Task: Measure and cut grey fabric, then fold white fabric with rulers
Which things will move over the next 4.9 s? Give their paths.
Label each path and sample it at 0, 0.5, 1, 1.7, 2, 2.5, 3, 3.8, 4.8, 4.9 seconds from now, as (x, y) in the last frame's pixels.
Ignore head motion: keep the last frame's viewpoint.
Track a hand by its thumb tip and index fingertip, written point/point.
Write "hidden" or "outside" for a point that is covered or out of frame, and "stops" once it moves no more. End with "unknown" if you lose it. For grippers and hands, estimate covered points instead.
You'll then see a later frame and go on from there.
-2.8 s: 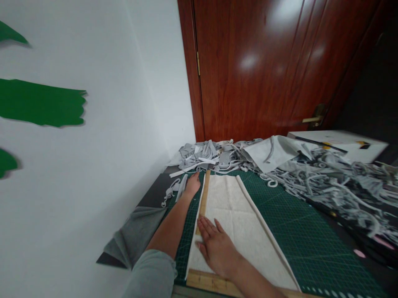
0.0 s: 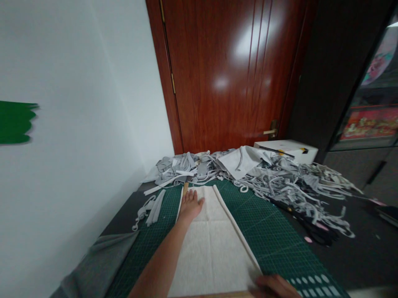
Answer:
wooden ruler: hidden hidden (227, 264) (213, 192) (224, 190) (238, 181) (230, 193) (203, 208) (237, 206) (229, 209)

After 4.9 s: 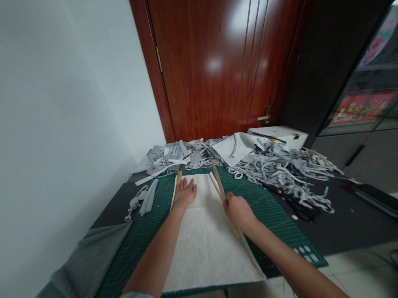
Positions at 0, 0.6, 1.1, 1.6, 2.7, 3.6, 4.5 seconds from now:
wooden ruler: (224, 197) (201, 204) (221, 201) (225, 196) hidden (228, 193) (228, 194)
left hand: (196, 187)/(192, 179) (195, 186)/(191, 180) (197, 187)/(192, 180) (197, 187)/(192, 179) (197, 187)/(191, 179) (197, 187)/(192, 179) (227, 186)/(224, 178)
right hand: (227, 202)/(226, 202) (205, 212)/(205, 201) (224, 210)/(221, 197) (231, 208)/(227, 195) unknown

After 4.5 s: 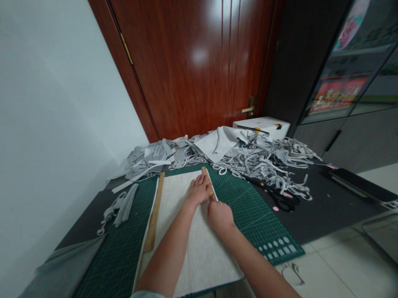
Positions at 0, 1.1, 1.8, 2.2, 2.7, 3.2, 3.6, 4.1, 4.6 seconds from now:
right hand: (215, 206)/(212, 200) (217, 204)/(215, 198) (215, 210)/(213, 201) (222, 230)/(212, 216) (237, 250)/(216, 231) (235, 250)/(217, 233) (236, 251)/(222, 237) (240, 252)/(227, 227) (240, 250)/(224, 234)

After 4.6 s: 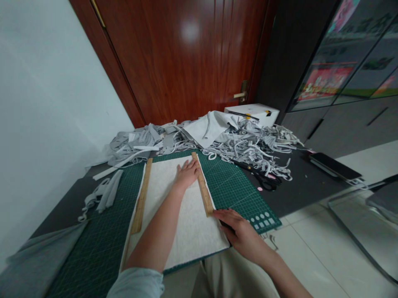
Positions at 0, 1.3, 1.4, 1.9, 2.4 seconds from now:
right hand: (225, 227)/(210, 214) (216, 228)/(206, 214) stops

